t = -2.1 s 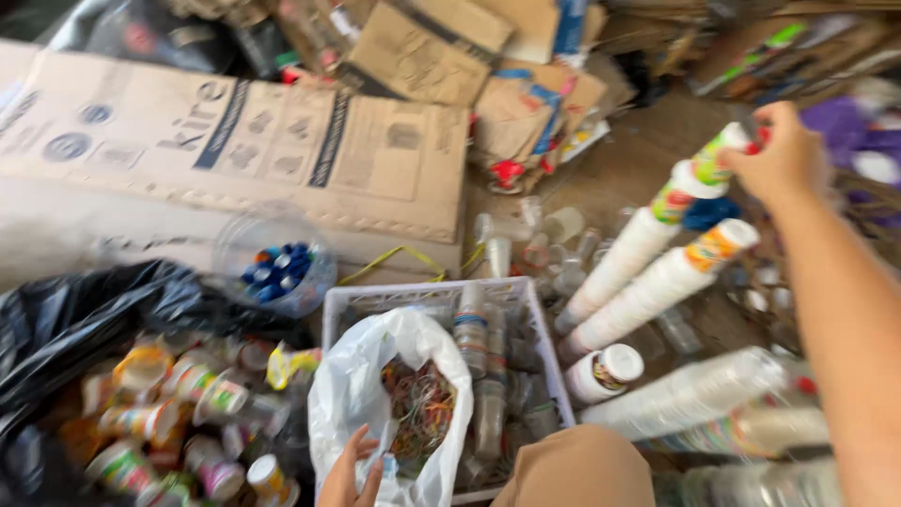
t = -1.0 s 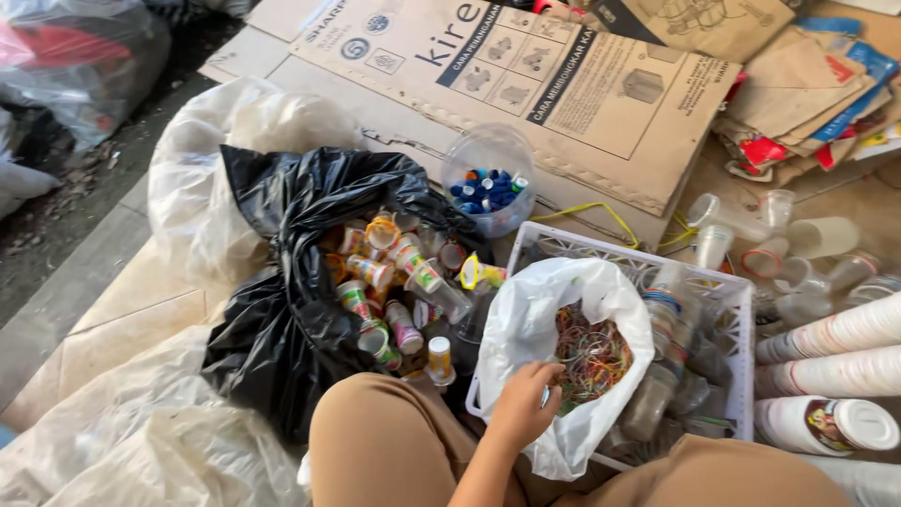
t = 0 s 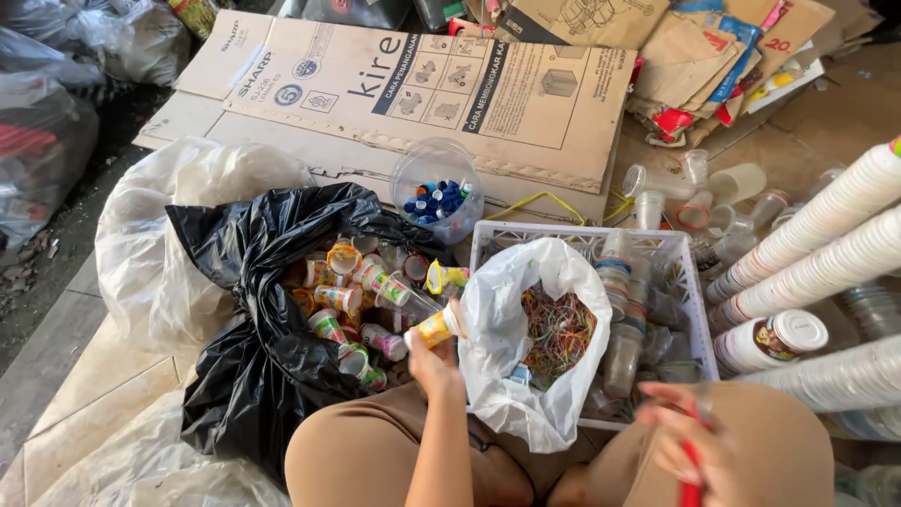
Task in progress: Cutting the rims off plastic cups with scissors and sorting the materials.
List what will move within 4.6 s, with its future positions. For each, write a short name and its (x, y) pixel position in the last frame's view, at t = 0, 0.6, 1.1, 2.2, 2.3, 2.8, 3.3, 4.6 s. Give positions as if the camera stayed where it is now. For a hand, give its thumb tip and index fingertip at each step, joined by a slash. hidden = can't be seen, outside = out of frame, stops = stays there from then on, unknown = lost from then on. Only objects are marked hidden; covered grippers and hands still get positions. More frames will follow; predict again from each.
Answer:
orange-labelled plastic cup: (436, 328) (549, 391) (536, 385) (523, 394) (526, 398) (511, 399) (494, 385) (505, 378)
red-handled cutting tool: (693, 458) (585, 429) (570, 458) (587, 428) (589, 426) (571, 423) (588, 392) (564, 444)
left hand: (415, 333)/(426, 335) (521, 359)/(538, 362) (497, 354)/(529, 367) (491, 357)/(513, 366) (495, 363)/(515, 370) (481, 368)/(475, 384) (466, 362)/(466, 384) (487, 357)/(495, 356)
right hand: (668, 419)/(648, 386) (539, 439)/(591, 377) (535, 441)/(545, 412) (552, 412)/(563, 410) (555, 408)/(564, 413) (547, 415)/(548, 422) (573, 341)/(578, 337) (554, 392)/(551, 389)

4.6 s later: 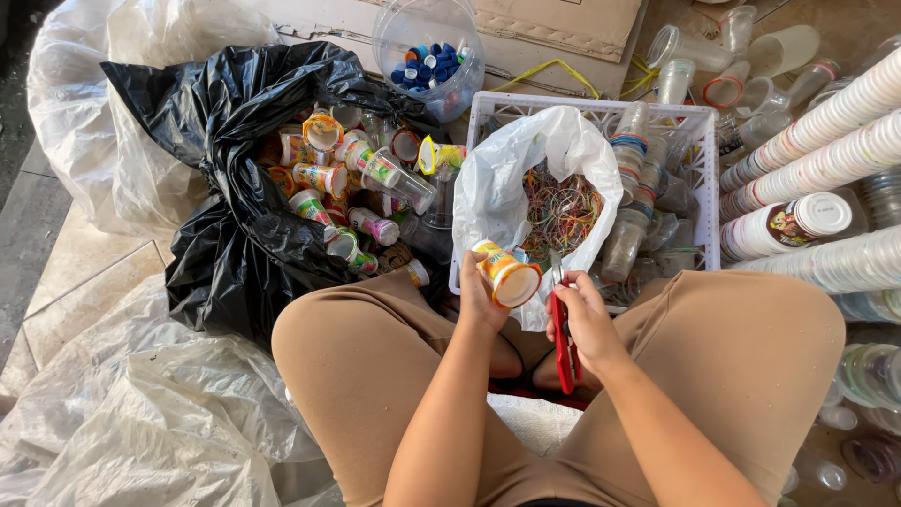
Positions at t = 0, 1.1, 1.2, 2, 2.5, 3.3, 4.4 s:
orange-labelled plastic cup: (504, 273) (527, 268) (531, 275) (536, 272) (535, 272) (551, 278) (533, 257)
red-handled cutting tool: (563, 335) (599, 398) (608, 402) (613, 403) (609, 395) (622, 380) (615, 394)
left hand: (486, 253)/(494, 253) (515, 269)/(507, 201) (519, 274)/(508, 202) (530, 278)/(502, 201) (538, 269)/(495, 211) (544, 278)/(501, 245) (532, 261)/(498, 232)
right hand: (556, 285)/(553, 283) (586, 340)/(568, 345) (592, 338)/(574, 346) (597, 340)/(580, 348) (593, 333)/(578, 339) (613, 314)/(597, 318) (602, 318)/(586, 330)

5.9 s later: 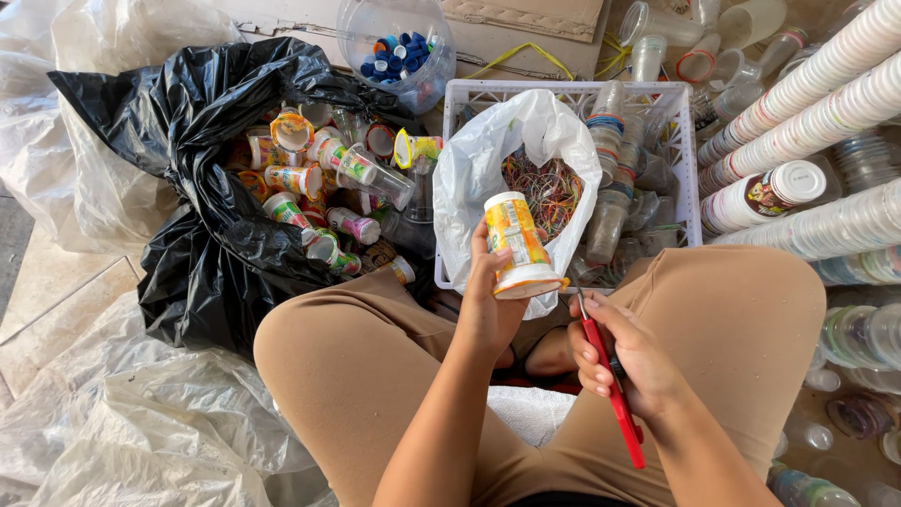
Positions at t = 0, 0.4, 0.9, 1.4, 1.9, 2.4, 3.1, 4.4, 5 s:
left hand: (504, 257)/(498, 207) (498, 254)/(488, 208) (518, 263)/(486, 211) (522, 252)/(481, 230) (527, 254)/(490, 233) (506, 250)/(489, 234) (510, 241)/(484, 227) (529, 250)/(492, 229) (524, 250)/(480, 233)
right hand: (592, 303)/(576, 316) (578, 307)/(563, 318) (585, 302)/(569, 314) (590, 296)/(574, 301) (589, 305)/(572, 314) (596, 305)/(581, 316) (606, 290)/(582, 299) (591, 295)/(577, 300) (589, 296)/(575, 301)

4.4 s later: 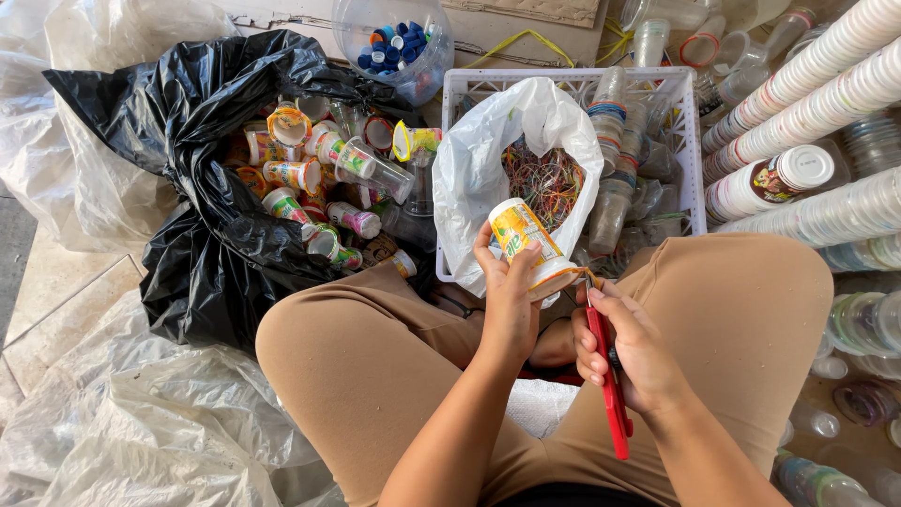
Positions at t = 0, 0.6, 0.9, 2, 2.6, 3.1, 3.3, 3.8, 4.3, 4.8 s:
orange-labelled plastic cup: (531, 246) (523, 246) (519, 244) (540, 237) (527, 228) (534, 228) (537, 229) (525, 226) (539, 231) (535, 228)
left hand: (531, 245)/(493, 224) (526, 244)/(482, 228) (527, 243)/(479, 225) (528, 251)/(501, 228) (526, 240)/(507, 218) (533, 242)/(507, 216) (539, 245)/(508, 218) (536, 244)/(498, 217) (559, 251)/(508, 215) (559, 247)/(504, 210)

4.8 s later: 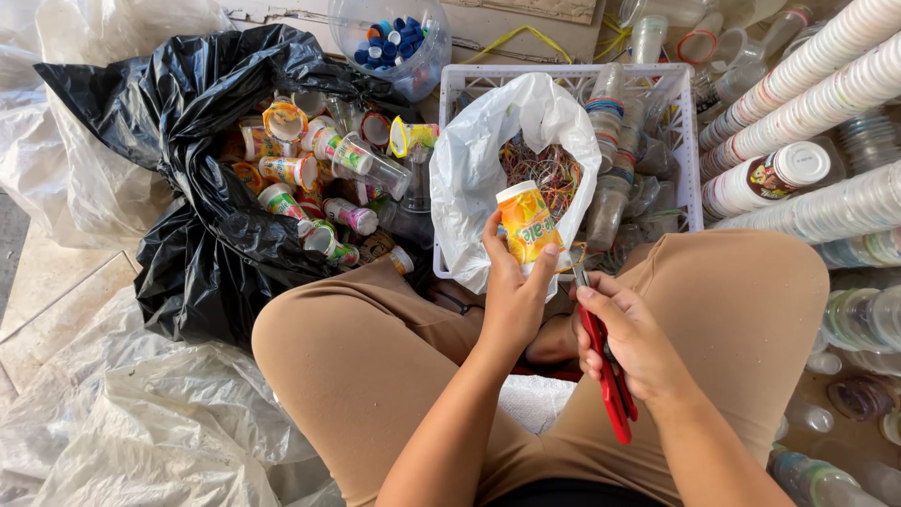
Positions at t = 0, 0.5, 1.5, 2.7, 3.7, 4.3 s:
left hand: (556, 246)/(502, 210) (540, 257)/(511, 221) (553, 242)/(495, 215) (550, 244)/(499, 215) (569, 249)/(495, 205) (590, 259)/(519, 196)
right hand: (585, 293)/(570, 293) (595, 286)/(584, 288) (583, 287)/(571, 288) (582, 289)/(568, 289) (585, 286)/(570, 288) (593, 267)/(579, 309)

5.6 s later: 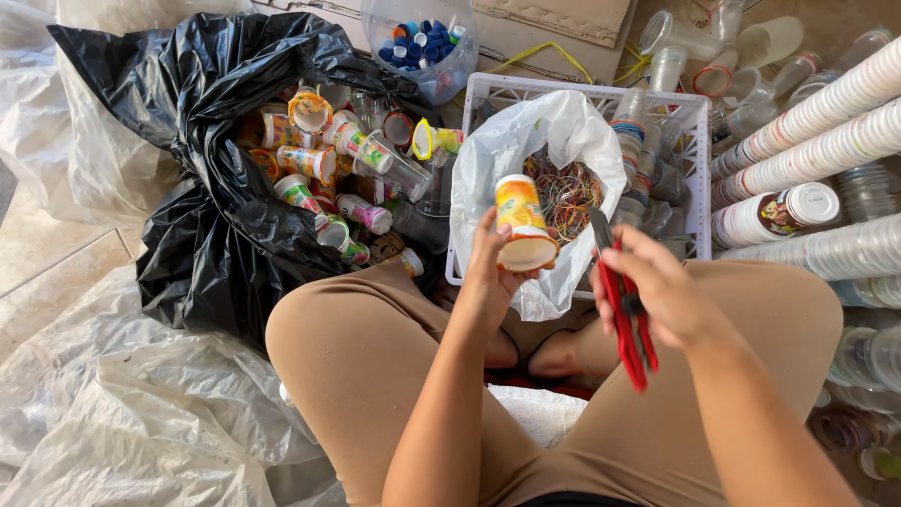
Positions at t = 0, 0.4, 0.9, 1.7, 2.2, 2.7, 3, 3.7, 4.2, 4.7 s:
orange-labelled plastic cup: (522, 223) (554, 232) (553, 238) (559, 239) (559, 232) (556, 231) (553, 229) (561, 237) stops
red-handled cutting tool: (621, 303) (616, 375) (618, 380) (618, 387) (617, 375) (618, 376) (617, 376) (626, 373) stops
left hand: (503, 227)/(495, 202) (540, 282)/(546, 212) (543, 295)/(544, 211) (560, 298)/(546, 207) (561, 286)/(533, 203) (575, 281)/(525, 199) (577, 282)/(532, 208) (567, 273)/(525, 223) (576, 275)/(523, 222) (583, 278)/(522, 222)
right hand: (610, 250)/(598, 245) (611, 323)/(586, 322) (609, 326)/(586, 330) (610, 327)/(590, 332) (610, 312)/(590, 321) (612, 308)/(594, 318) (608, 313)/(591, 321) (616, 302)/(599, 309) stops

